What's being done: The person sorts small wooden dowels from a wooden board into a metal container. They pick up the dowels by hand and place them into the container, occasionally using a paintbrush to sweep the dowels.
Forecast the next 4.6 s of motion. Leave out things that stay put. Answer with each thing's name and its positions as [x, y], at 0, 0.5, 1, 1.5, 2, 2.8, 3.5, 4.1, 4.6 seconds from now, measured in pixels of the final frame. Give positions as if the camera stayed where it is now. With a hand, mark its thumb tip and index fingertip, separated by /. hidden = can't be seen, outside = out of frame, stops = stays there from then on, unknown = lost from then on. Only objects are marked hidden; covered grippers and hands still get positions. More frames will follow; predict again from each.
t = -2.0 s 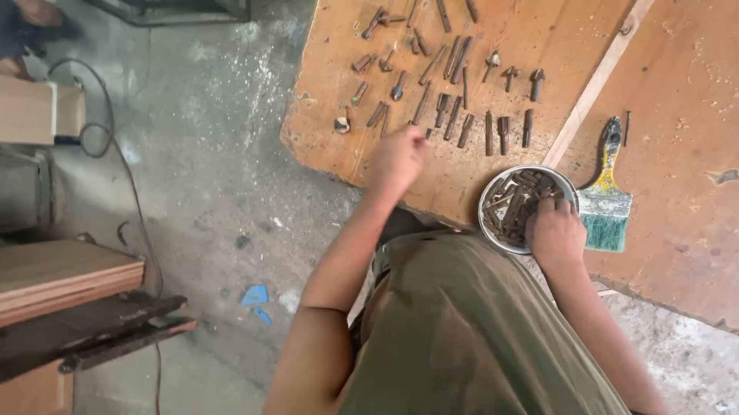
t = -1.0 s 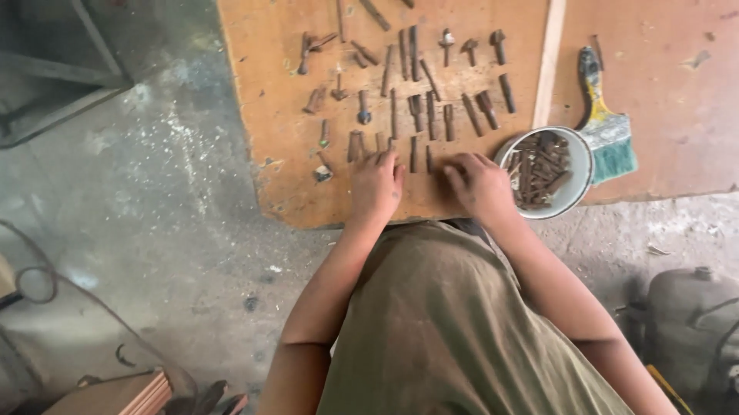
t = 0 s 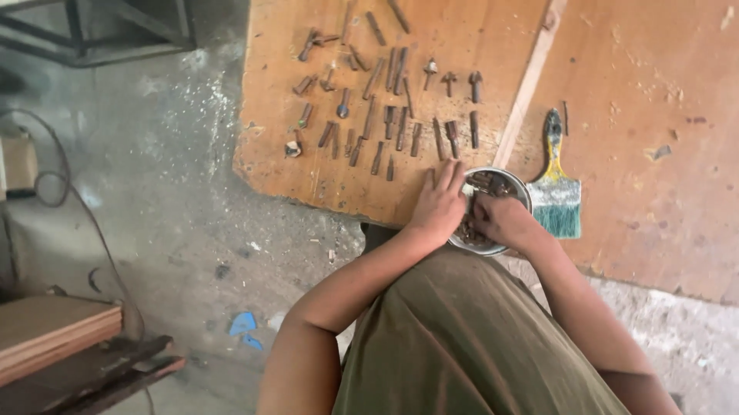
short thick brown bit: hidden [528, 193] [503, 213] [406, 167] stops
small round-headed bit: hidden hidden hidden hidden hidden hidden [316, 83] [339, 95] [312, 93]
long thin brown rod: hidden hidden hidden hidden hidden hidden hidden [510, 189] [437, 96]
left hand: [460, 197]/[458, 193] [441, 210]/[450, 203] [455, 208]/[455, 203] [362, 168]/[353, 175] [389, 179]/[382, 179] [483, 188]/[474, 176] [332, 93]/[317, 94] [341, 87]/[339, 86] [298, 83]/[296, 84]
right hand: [472, 223]/[481, 216] [532, 203]/[528, 199] [497, 226]/[496, 226] [401, 177]/[414, 184] [475, 212]/[478, 207] [468, 218]/[477, 210] [469, 200]/[481, 200] [515, 193]/[514, 193] [427, 95]/[443, 100]

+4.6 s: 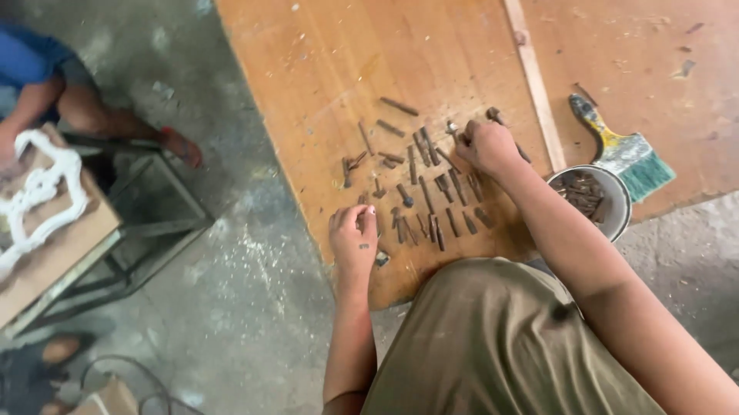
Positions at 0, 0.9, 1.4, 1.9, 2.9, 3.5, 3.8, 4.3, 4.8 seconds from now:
small round-headed bit: [363, 204] [392, 214] stops
short brown dowel: hidden hidden hidden hidden hidden hidden hidden [529, 204] [506, 204]
left hand: [370, 209]/[368, 210] [568, 183]/[566, 172] [530, 213]/[517, 213] [417, 257]/[401, 258] [508, 211]/[497, 207] [510, 227]/[497, 219] [542, 236]/[527, 217] [466, 254]/[465, 254] [472, 250]/[456, 254]
right hand: [457, 147]/[471, 142] [589, 208]/[595, 198] [568, 199]/[574, 187] [584, 177]/[589, 171] [577, 168]/[573, 161] [579, 177]/[576, 163] [584, 165]/[597, 166] [540, 211]/[531, 197] [563, 181]/[556, 171]

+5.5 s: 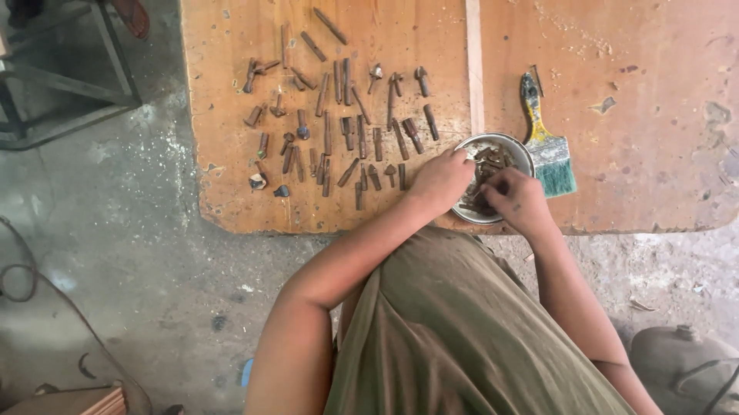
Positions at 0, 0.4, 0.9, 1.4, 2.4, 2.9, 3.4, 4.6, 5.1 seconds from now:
brown cylindrical bit: hidden [528, 193] [493, 179] [388, 196] [363, 205] [370, 202] [376, 199] stops
small thin metal bit: hidden hidden [444, 193] [316, 208] [334, 200] stops
small rusty T-shaped bit: hidden hidden hidden hidden hidden hidden hidden [440, 194] [312, 217]
left hand: [469, 175]/[467, 174] [472, 181]/[466, 185] [441, 195]/[444, 192] [321, 221]/[313, 203] [341, 207]/[337, 203] [347, 190]/[340, 192] [278, 266]/[278, 265] [443, 201]/[439, 199] [313, 222]/[313, 222]
right hand: [483, 190]/[488, 185] [546, 189]/[547, 190] [507, 171]/[507, 172] [381, 196]/[393, 193] [380, 224]/[371, 214] [379, 214]/[380, 211] [500, 150]/[498, 148] [488, 185]/[486, 179] [377, 217]/[379, 215]

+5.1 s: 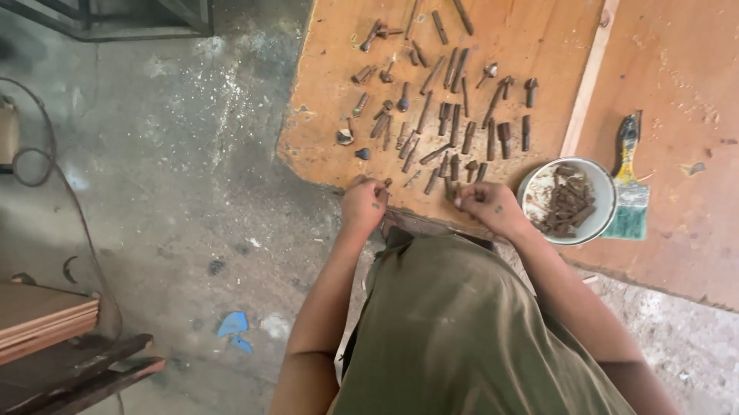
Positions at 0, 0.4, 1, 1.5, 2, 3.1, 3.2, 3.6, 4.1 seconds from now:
round metal container: [567, 201] [567, 201] [567, 201] [567, 201] [554, 204] [587, 166] stops
thick brown dowel: hidden hidden hidden hidden [556, 200] [381, 161] [381, 163] [381, 171] [381, 171]
left hand: [386, 190]/[384, 190] [386, 180]/[381, 180] [464, 200]/[463, 193] [559, 207]/[558, 208] [557, 210]/[554, 206] [385, 170]/[378, 150] [383, 175]/[376, 154] [383, 180]/[378, 164] [558, 183]/[558, 180]
right hand: [460, 202]/[460, 201] [423, 153]/[427, 153] [540, 249]/[537, 239] [617, 226]/[618, 220] [563, 184]/[559, 186] [455, 194]/[463, 193] [458, 193]/[466, 192] [572, 201]/[576, 197] [571, 188]/[572, 180]

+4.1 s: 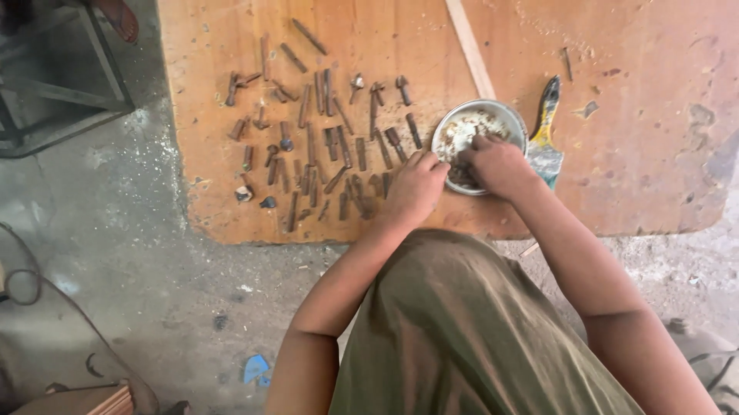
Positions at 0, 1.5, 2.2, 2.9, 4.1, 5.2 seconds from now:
round metal container: [479, 146] [479, 143] [479, 143] [494, 135] [507, 108] [507, 108]
pointed rusty router bit: hidden [404, 198] [420, 191] stops
left hand: [445, 176]/[445, 173] [383, 221]/[374, 212] [364, 243]/[360, 238] [475, 146]/[475, 149] [406, 178]/[394, 176] [510, 123]/[513, 113]
right hand: [472, 169]/[471, 160] [404, 202]/[411, 188] [465, 157]/[466, 148] [481, 140]/[486, 129] [489, 149]/[487, 138] [559, 200]/[550, 192]

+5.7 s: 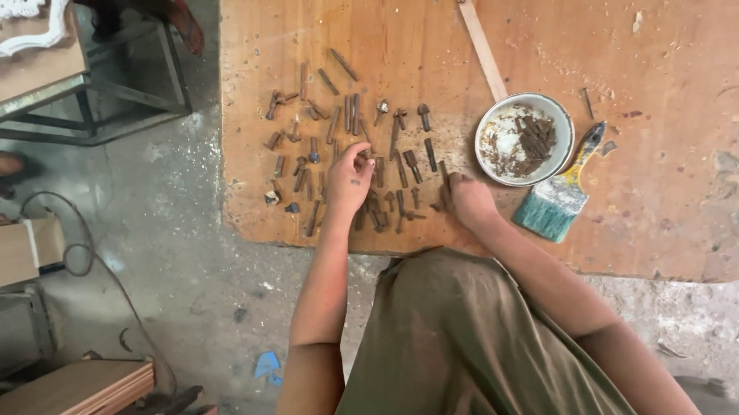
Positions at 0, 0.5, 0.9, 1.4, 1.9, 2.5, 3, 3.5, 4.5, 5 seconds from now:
short slender rusty bit: [365, 156] [406, 75] [406, 85] stops
small narrow brown bit: hidden hidden hidden hidden hidden [395, 67] [368, 44] stops
left hand: [374, 164]/[372, 148] [415, 76]/[412, 63] [523, 121]/[529, 111] [530, 150]/[524, 149] [499, 155]/[501, 155] [401, 77]/[395, 72] [365, 47]/[354, 33] [426, 123]/[428, 119] [383, 68]/[375, 67] [521, 146]/[523, 142]
right hand: [449, 190]/[456, 188] [507, 250]/[517, 239] [559, 227]/[565, 220] [544, 166]/[548, 162] [510, 128]/[514, 126] [510, 128]/[515, 128] [512, 128]/[525, 130] [497, 141]/[513, 140] [434, 71]/[434, 79] unknown

